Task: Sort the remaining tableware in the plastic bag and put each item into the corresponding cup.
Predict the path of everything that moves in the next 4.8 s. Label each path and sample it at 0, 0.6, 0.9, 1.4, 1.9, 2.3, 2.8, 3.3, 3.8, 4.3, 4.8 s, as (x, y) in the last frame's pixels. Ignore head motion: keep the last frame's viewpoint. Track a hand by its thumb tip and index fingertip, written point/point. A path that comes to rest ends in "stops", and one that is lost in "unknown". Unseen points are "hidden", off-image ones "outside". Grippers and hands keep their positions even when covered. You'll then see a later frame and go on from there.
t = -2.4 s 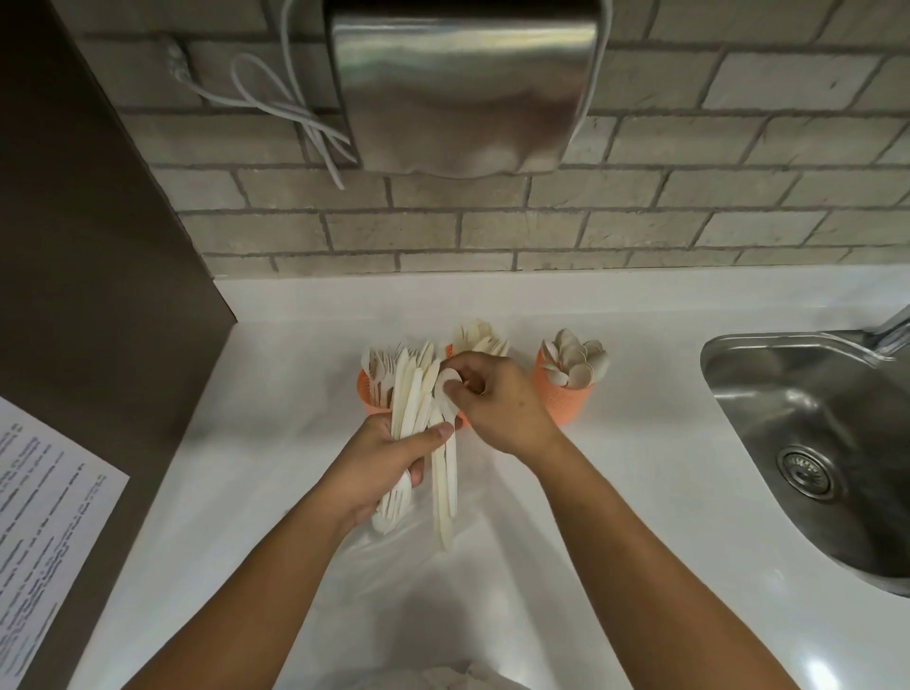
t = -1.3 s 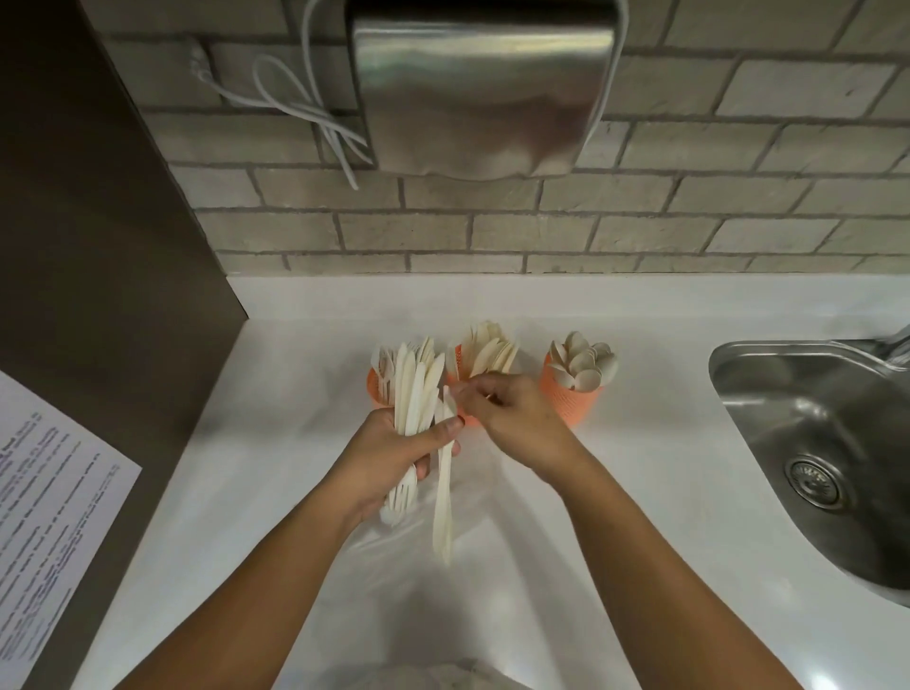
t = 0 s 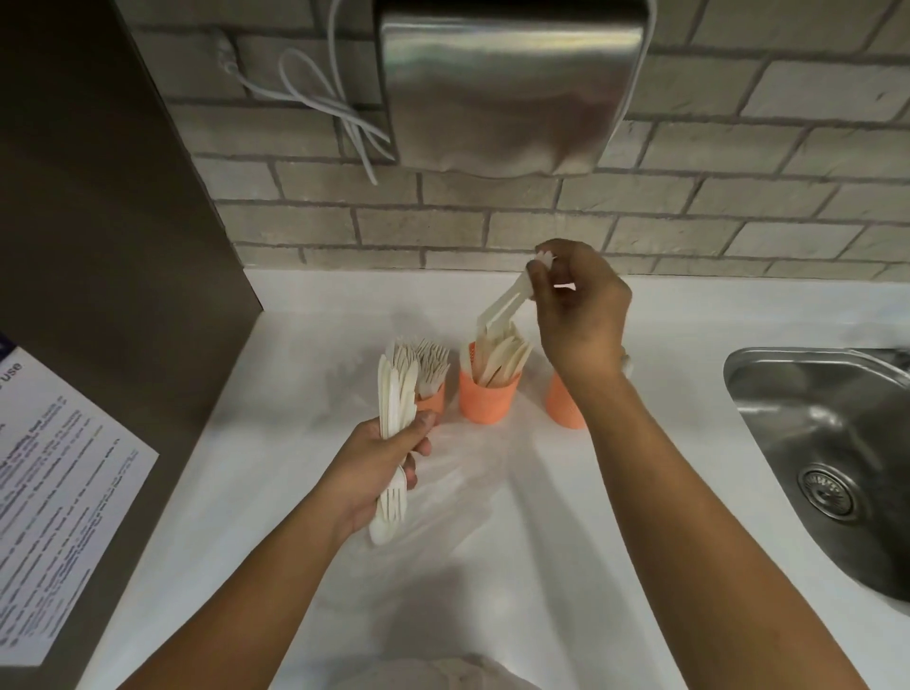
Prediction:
bunch of white plastic cutlery: (394, 441) (395, 433) (412, 450) (403, 460) (398, 395) (414, 392) (419, 412) (416, 450) (408, 429) (419, 442) (377, 443)
white plastic knife: (513, 297) (500, 341) hidden hidden hidden hidden hidden hidden hidden hidden hidden
white plastic fork: hidden hidden hidden hidden hidden hidden hidden hidden (412, 416) (433, 411) (454, 332)
left hand: (431, 416)/(436, 422) (436, 406)/(430, 416) (465, 445)/(448, 447) (430, 406)/(446, 440) (399, 358)/(419, 367) (419, 365)/(429, 354) (384, 327)/(407, 324) (442, 480)/(442, 421) (438, 438)/(425, 449) (447, 450)/(438, 455) (401, 441)/(394, 457)
right hand: (542, 265)/(538, 254) (487, 317)/(482, 310) (428, 378)/(429, 377) (439, 417)/(418, 399) (425, 424)/(413, 417) (411, 439)/(404, 435) (441, 471)/(443, 465) (459, 482)/(458, 476) (498, 338)/(505, 344) (444, 380)/(451, 381) (496, 286)/(502, 295)

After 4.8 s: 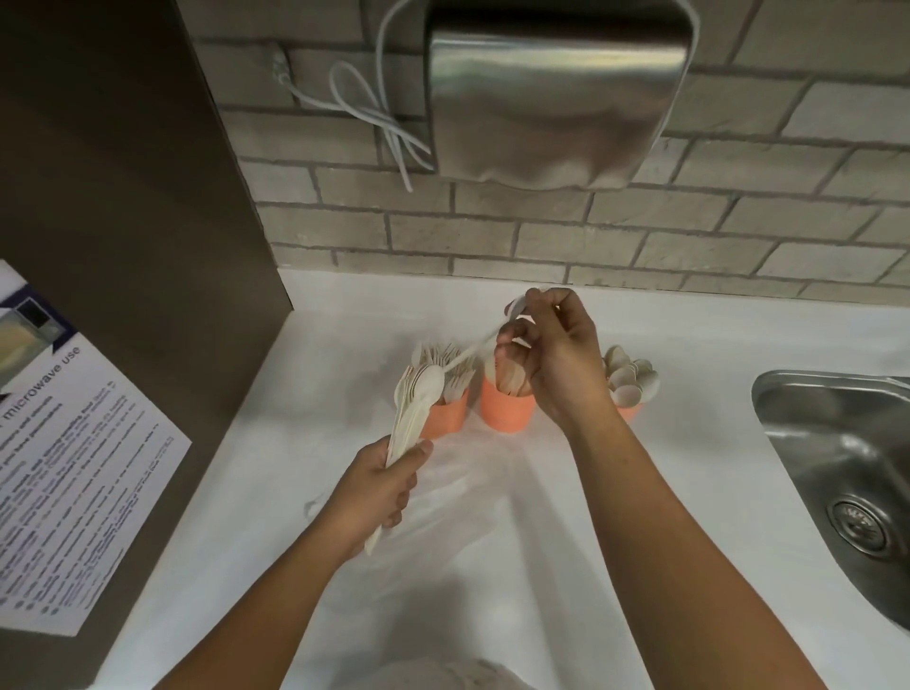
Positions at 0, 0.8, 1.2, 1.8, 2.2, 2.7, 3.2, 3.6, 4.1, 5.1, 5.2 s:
bunch of white plastic cutlery: (402, 444) (386, 441) (397, 441) (402, 438) (403, 428) (400, 429) (417, 431) (414, 423) (413, 427) (412, 441) (418, 439)
small bunch of white plastic spoons: hidden (413, 412) (428, 410) (452, 394) (455, 402) (463, 415) (455, 434) (455, 431) (450, 434) (459, 436) (470, 441)
white plastic spoon: hidden hidden hidden hidden hidden (421, 389) (432, 376) (419, 368) (420, 371) (425, 395) (431, 393)
white plastic fork: hidden hidden hidden (437, 381) (423, 380) (399, 376) (415, 376) (402, 369) (403, 371) (405, 396) (411, 395)
left hand: (426, 443)/(418, 459) (407, 431)/(417, 433) (421, 437)/(429, 429) (424, 435)/(427, 457) (422, 417)/(433, 423) (424, 418)/(428, 441) (447, 422)/(449, 423) (440, 416)/(438, 414) (437, 422)/(435, 424) (432, 452)/(438, 441) (438, 452)/(447, 434)
right hand: (528, 295)/(534, 305) (463, 375)/(452, 359) (439, 368)/(429, 372) (477, 346)/(466, 349) (479, 349)/(469, 355) (483, 370)/(472, 364) (466, 392)/(460, 376) (470, 390)/(473, 366) (466, 390)/(459, 376) (470, 385)/(459, 373) (471, 390)/(464, 378)

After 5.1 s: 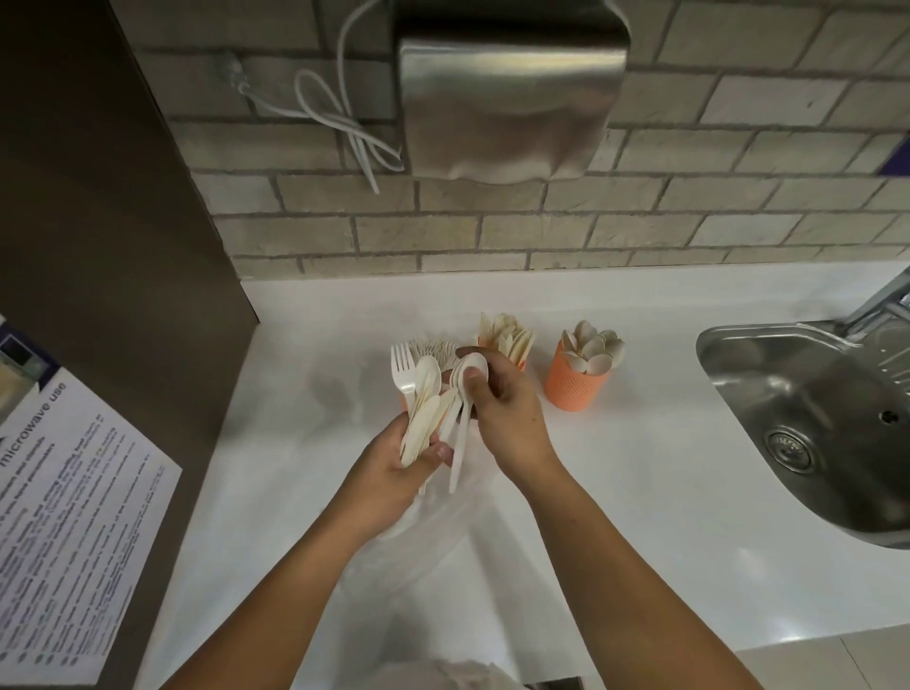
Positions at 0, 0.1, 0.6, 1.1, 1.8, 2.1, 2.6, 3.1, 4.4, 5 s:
bunch of white plastic cutlery: (421, 430) (427, 427) (428, 413) (441, 412) (453, 420) (449, 427) (455, 426) (451, 426) (421, 446) (411, 448)
small bunch of white plastic spoons: (464, 418) (475, 422) (606, 303) (584, 346) hidden hidden hidden hidden hidden hidden
white plastic spoon: (427, 386) (432, 383) (436, 365) (449, 366) (472, 374) (501, 357) (601, 330) hidden hidden hidden
small bunch of cream plastic knives: hidden hidden hidden hidden hidden hidden hidden hidden (433, 410) (458, 360)
white plastic fork: (408, 388) (414, 387) (418, 371) (433, 372) (456, 378) (446, 389) (452, 387) (447, 388) hidden hidden
left hand: (441, 437)/(445, 426) (447, 436)/(453, 418) (445, 417)/(448, 418) (456, 416)/(461, 424) (472, 427)/(481, 420) (462, 437)/(470, 441) (469, 435)/(477, 439) (461, 437)/(471, 440) (454, 443)/(451, 448) (446, 431)/(444, 443)
right hand: (468, 370)/(455, 360) (469, 375)/(461, 365) (639, 261)/(623, 272) (601, 340)/(587, 331) (477, 357)/(467, 363) (537, 316)/(525, 316) (629, 313)/(613, 298) (569, 339)/(573, 336) (451, 368)/(438, 375) (460, 345)/(451, 369)

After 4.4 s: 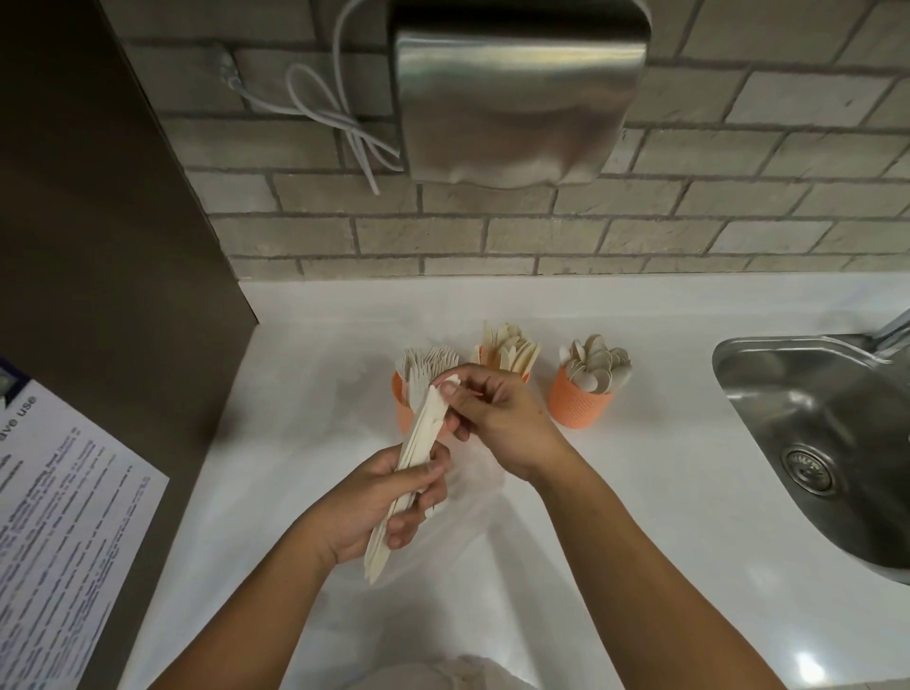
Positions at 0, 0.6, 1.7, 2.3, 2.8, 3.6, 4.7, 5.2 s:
bunch of white plastic cutlery: (411, 469) (401, 471) (425, 432) (432, 432) (440, 435) (407, 345) (404, 351) (420, 338)
small bunch of cream plastic knives: (425, 431) (455, 377) (513, 375) (499, 369) (495, 372) (456, 413) (440, 393) (487, 345)
white plastic fork: hidden hidden (413, 392) (418, 403) (431, 412) (388, 322) (389, 320) (406, 308)
left hand: (446, 470)/(444, 472) (438, 455)/(436, 465) (472, 448)/(457, 419) (460, 439)/(446, 446) (480, 449)/(449, 437) (437, 343)/(447, 346) (422, 347)/(420, 367) (443, 327)/(439, 358)
right hand: (446, 386)/(432, 392) (456, 362)/(447, 385) (523, 332)/(508, 335) (498, 345)/(479, 354) (487, 352)/(475, 359) (428, 436)/(458, 449) (433, 404)/(424, 393) (462, 387)/(456, 376)

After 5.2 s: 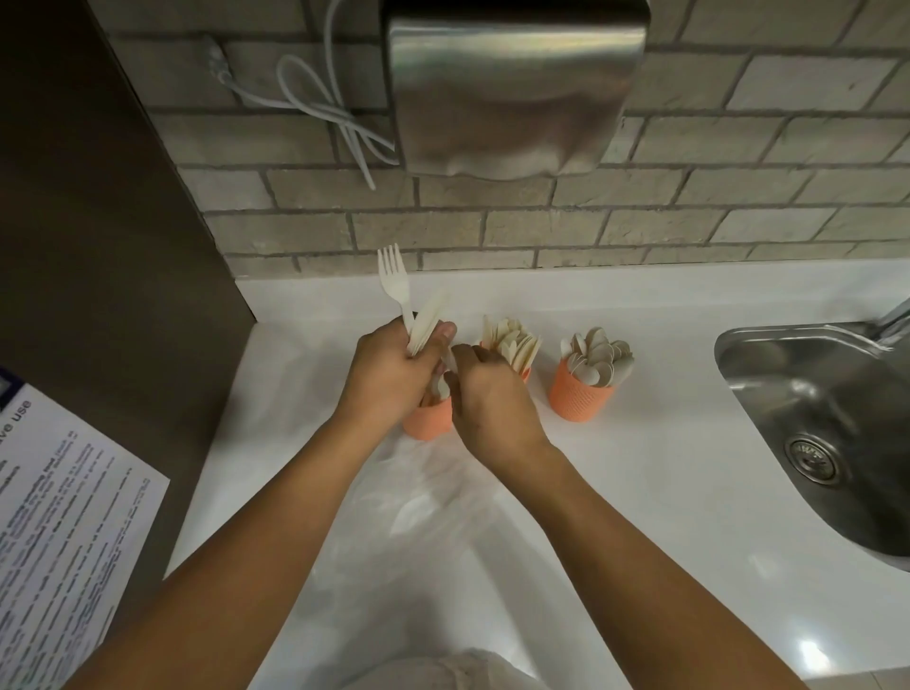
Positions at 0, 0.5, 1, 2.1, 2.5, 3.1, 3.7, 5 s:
bunch of white plastic cutlery: (419, 334) (388, 402) (393, 416) (434, 409) (445, 402) (458, 411) (462, 419) (472, 397)
small bunch of cream plastic knives: (487, 340) (531, 293) (492, 349) hidden hidden hidden hidden hidden
white plastic fork: (404, 304) (379, 364) (389, 385) (407, 391) (399, 387) (423, 398) (426, 406) (421, 407)
left hand: (442, 323)/(439, 354) (412, 362)/(415, 391) (421, 382)/(428, 383) (449, 418)/(450, 411) (434, 405)/(440, 416) (447, 418)/(467, 431) (448, 425)/(474, 425) (441, 421)/(455, 444)
right hand: (462, 383)/(456, 372) (532, 292)/(568, 230) (513, 339)/(500, 331) (459, 358)/(455, 373) (484, 350)/(475, 344) (480, 383)/(468, 385) (475, 380)/(469, 386) (479, 372)/(465, 388)

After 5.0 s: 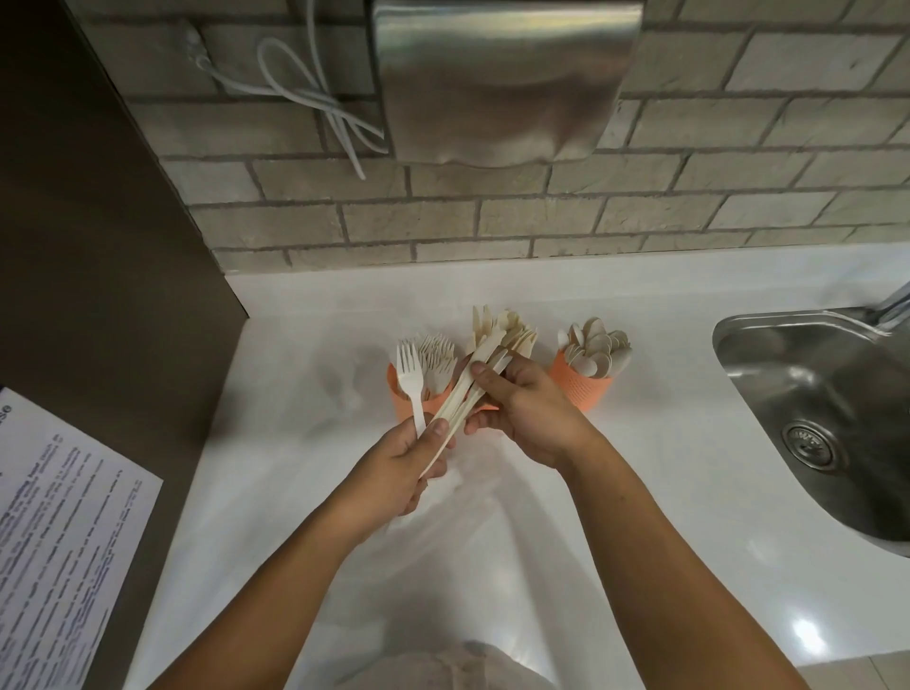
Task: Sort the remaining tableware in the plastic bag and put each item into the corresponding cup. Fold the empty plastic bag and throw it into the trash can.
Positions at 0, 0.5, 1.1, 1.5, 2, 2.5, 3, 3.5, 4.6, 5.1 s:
bunch of white plastic cutlery: (468, 391) (538, 314) (501, 345) hidden hidden hidden hidden hidden hidden hidden
clear plastic bag: (409, 509) (409, 509) (409, 509) (409, 509) (409, 509) (409, 509) (409, 509) (439, 509) (497, 493) (503, 485)
white plastic fork: (417, 403) (399, 405) (401, 407) (413, 405) (426, 398) (450, 318) hidden hidden hidden hidden
left hand: (437, 417)/(451, 439) (412, 410)/(442, 430) (414, 412)/(442, 436) (421, 409)/(451, 434) (423, 406)/(448, 445) (416, 439)/(419, 440) (391, 487)/(361, 436) (411, 535)/(379, 496) (417, 489)/(405, 471) (404, 449)/(387, 472)
right hand: (475, 367)/(460, 382) (559, 289)/(551, 295) (501, 346)/(506, 318) (479, 327)/(488, 296) (444, 329)/(430, 319) (455, 281)/(453, 274) (423, 353)/(417, 337) (490, 497)/(491, 459) (580, 463)/(616, 488) (586, 430)/(604, 454)

